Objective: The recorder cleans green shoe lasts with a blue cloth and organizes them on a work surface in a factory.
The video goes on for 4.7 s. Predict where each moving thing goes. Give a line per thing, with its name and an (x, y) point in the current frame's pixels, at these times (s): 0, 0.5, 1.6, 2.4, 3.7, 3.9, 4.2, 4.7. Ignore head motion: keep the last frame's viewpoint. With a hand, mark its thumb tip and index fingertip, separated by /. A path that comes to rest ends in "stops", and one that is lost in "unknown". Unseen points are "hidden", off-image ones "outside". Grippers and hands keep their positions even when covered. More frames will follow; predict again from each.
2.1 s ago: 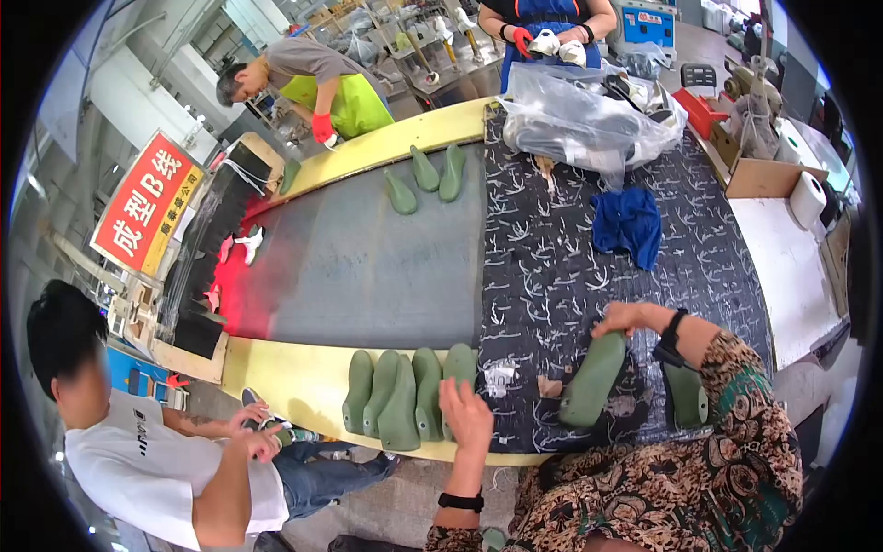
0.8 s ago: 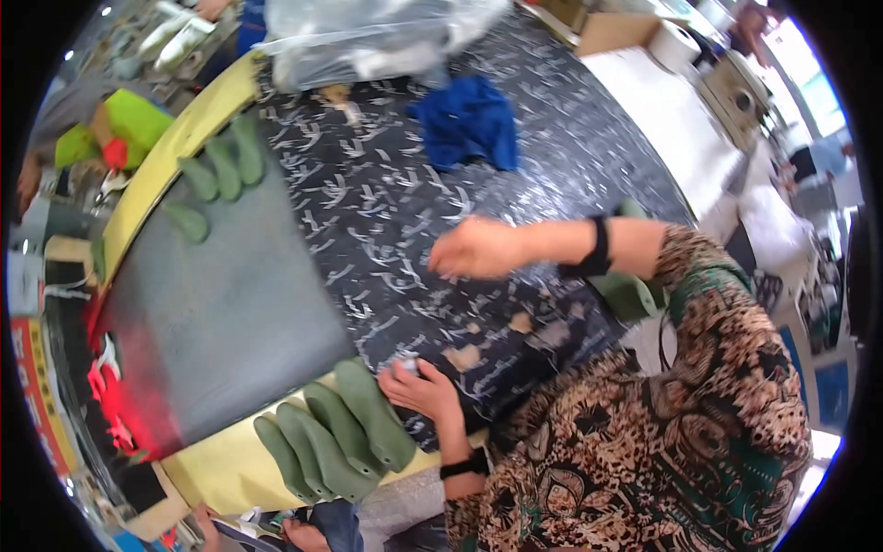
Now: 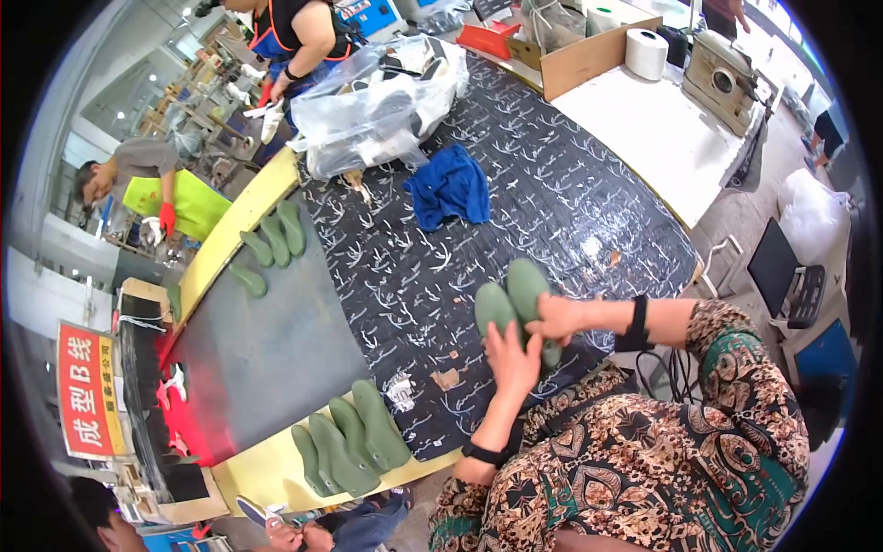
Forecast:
blue cloth: (448, 188) (441, 183) (482, 229) (557, 243) stops
green shoe last: (495, 312) (437, 348) (433, 355) (393, 435) (418, 483) stops
green shoe last: (530, 297) (473, 333) (468, 334) (502, 322) (294, 248) stops
left hand: (529, 339)/(502, 324) (500, 371)/(476, 376) (493, 367)/(472, 372) (440, 409)/(416, 407) (497, 445)/(476, 436) (503, 448)/(484, 439) (483, 457)/(472, 453) (478, 448)/(460, 450)
right hand: (531, 328)/(554, 307) (446, 216)/(434, 187) (498, 221)/(499, 201) (472, 292)/(476, 273) (316, 280)/(321, 278) (373, 347)/(377, 352) (548, 466)/(548, 469) (675, 484)/(664, 484)

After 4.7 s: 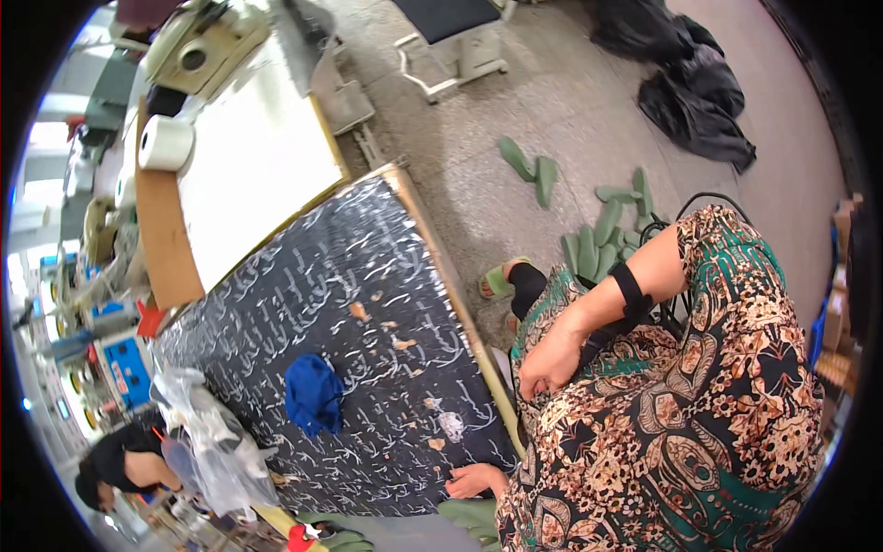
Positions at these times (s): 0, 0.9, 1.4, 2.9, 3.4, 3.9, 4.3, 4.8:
green shoe last: (515, 157) (515, 157) (515, 157) (503, 165) (491, 177) (455, 289) (383, 427) (367, 459)
green shoe last: (642, 190) (642, 190) (642, 190) (588, 173) (523, 115) (474, 250) (374, 395) (357, 416)
left hand: (449, 477)/(447, 485) (481, 335)/(465, 329) (484, 213)/(480, 212) (493, 180)/(488, 182) (503, 209)/(498, 208) (495, 299)/(488, 291) (417, 421)/(414, 416) (396, 431)/(383, 456)
right hand: (549, 395)/(543, 401) (592, 225)/(586, 218) (636, 204)/(637, 200) (605, 199)/(618, 195) (548, 150)/(541, 159) (490, 224)/(486, 226) (374, 372)/(339, 340) (335, 415)/(322, 396)

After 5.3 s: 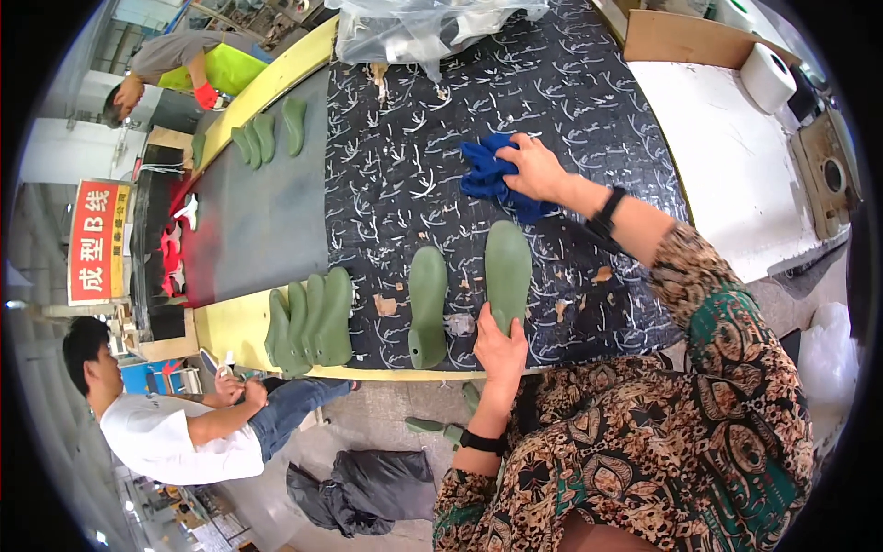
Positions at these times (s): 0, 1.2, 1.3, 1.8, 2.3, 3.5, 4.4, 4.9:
blue cloth: (499, 177) (434, 301) (436, 297) (392, 269) (400, 265) (611, 194) stops
green shoe last: (426, 306) (424, 322) (424, 322) (425, 330) (435, 326) (352, 324) (352, 324) (351, 315)
green shoe last: (508, 273) (505, 298) (505, 298) (505, 298) (505, 298) (530, 264) (552, 272) (538, 274)
green shoe last: (277, 326) (277, 326) (277, 326) (277, 326) (277, 326) (277, 326) (267, 337) (253, 345)
green shoe last: (288, 339) (288, 339) (288, 339) (288, 339) (288, 339) (288, 339) (285, 334) (267, 341)
left hand: (511, 320)/(484, 303) (450, 323)/(430, 321) (449, 325)/(427, 321) (427, 326)/(424, 313) (403, 310)/(417, 293) (435, 332)/(412, 319) (305, 356)/(291, 372) (356, 341)/(321, 349)
right hand: (509, 181)/(497, 157) (413, 305)/(410, 288) (405, 297)/(403, 279) (419, 303)/(406, 282) (411, 292)/(405, 264) (504, 230)/(511, 196) (525, 243)/(531, 208) (514, 244)/(524, 212)

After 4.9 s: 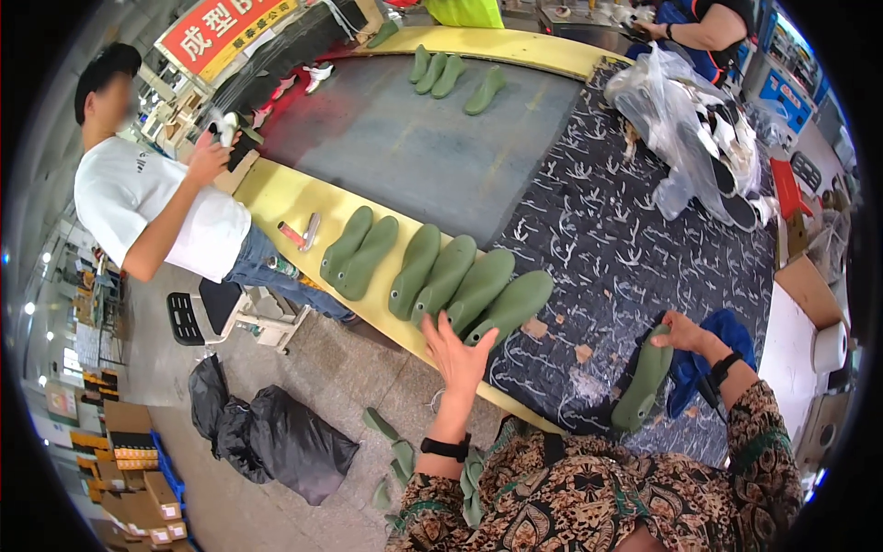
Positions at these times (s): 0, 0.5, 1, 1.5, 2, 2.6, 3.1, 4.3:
green shoe last: (479, 288) (464, 272) (439, 265) stops
green shoe last: (510, 306) (498, 288) (455, 288) stops
green shoe last: (643, 378) (644, 380) (648, 389) (618, 274) (516, 91) stops
green shoe last: hidden hidden hidden hidden hidden (490, 474) (490, 474) (508, 466)
green shoe last: (414, 270) (403, 267) (384, 252) stops
green shoe last: (444, 279) (432, 271) (412, 258) stops
left hand: (490, 331)/(441, 312) (486, 321)/(459, 310) (512, 331)/(491, 310) (539, 317)/(527, 299) (544, 340)/(531, 319) (535, 317)/(523, 305) outside (489, 511)/(476, 508)
right hand: (651, 345)/(663, 326) (648, 339)/(661, 324) (654, 337)/(669, 334) (648, 301)/(638, 307) (518, 159)/(515, 168) (618, 387)/(624, 358) (624, 376)/(636, 353) (506, 476)/(509, 467)

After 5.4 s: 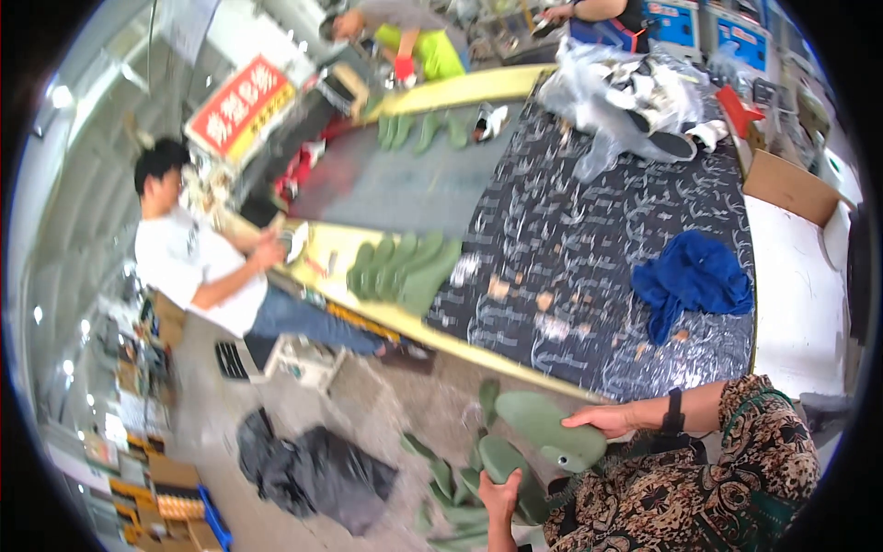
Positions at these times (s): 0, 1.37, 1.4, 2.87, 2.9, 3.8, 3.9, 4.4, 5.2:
blue cloth: (690, 282) (690, 282) (690, 282) (661, 268) (660, 266) (626, 281) (618, 284) (548, 283) (562, 212)
green shoe last: (510, 476) (533, 299) (533, 299) (533, 299) (533, 299) (537, 277) (530, 287) (551, 325) (546, 286)
green shoe last: (549, 429) (604, 317) (609, 314) (611, 300) (610, 297) (594, 287) stops
left hand: (518, 470)/(497, 467) (608, 360)/(603, 333) (610, 362)/(608, 335) (603, 341)/(585, 311) (604, 339)/(587, 310) (545, 317)/(525, 280) (533, 326)/(514, 295) (554, 323)/(539, 314) (532, 296)/(540, 283)
right hand: (560, 423)/(552, 434) (618, 364)/(620, 358) (619, 365)/(623, 358) (610, 258)/(613, 256) (612, 253)/(616, 251) (607, 241)/(612, 251) (604, 234)/(610, 253) (526, 294)/(537, 292) (560, 185)/(567, 193)

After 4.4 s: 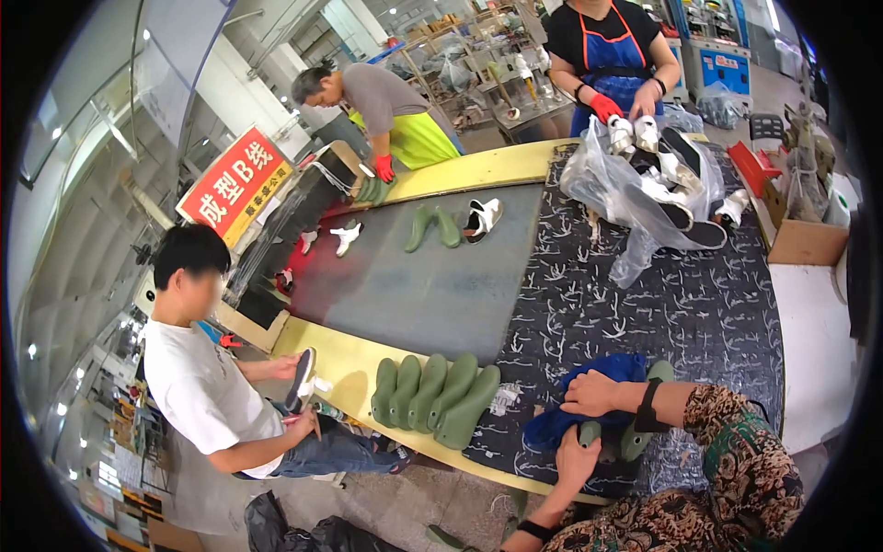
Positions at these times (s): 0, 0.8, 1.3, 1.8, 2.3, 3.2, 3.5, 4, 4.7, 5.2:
blue cloth: (586, 397) (612, 344) (648, 408) (731, 357) stops
green shoe last: (453, 389) (453, 389) (453, 389) (453, 389) (436, 389) stops
green shoe last: (468, 408) (468, 408) (468, 408) (468, 408) (453, 398) (447, 406) stops
green shoe last: (589, 433) (595, 413) (571, 375) (499, 412) (484, 399) (476, 412) stops
green shoe last: (643, 417) (643, 417) (643, 417) (643, 417) (643, 417) (643, 417) (643, 417) (643, 417) (629, 431) (568, 368)
green shoe last: (384, 391) (384, 391) (384, 391) (384, 391) (384, 391) (371, 395) (360, 388) stops
green shoe last: (404, 391) (404, 391) (404, 391) (404, 391) (404, 391) (392, 395) (381, 390) stops
left hand: (596, 435)/(579, 426) (587, 431)/(590, 413) (562, 394)/(558, 388) (481, 439)/(465, 429) (484, 422)/(461, 425) (401, 434)/(376, 426) (372, 424)/(360, 417) (494, 461)/(487, 454) (598, 455)/(601, 426) (557, 404)/(534, 385)
right hand: (565, 410)/(573, 403) (608, 316)/(611, 319) (668, 373)/(650, 367) (708, 377)/(717, 348) (681, 404)/(684, 381) (689, 411)/(692, 388) (680, 409)/(684, 385) (674, 412)/(680, 388) (658, 387)/(659, 386) (602, 392)/(601, 403)

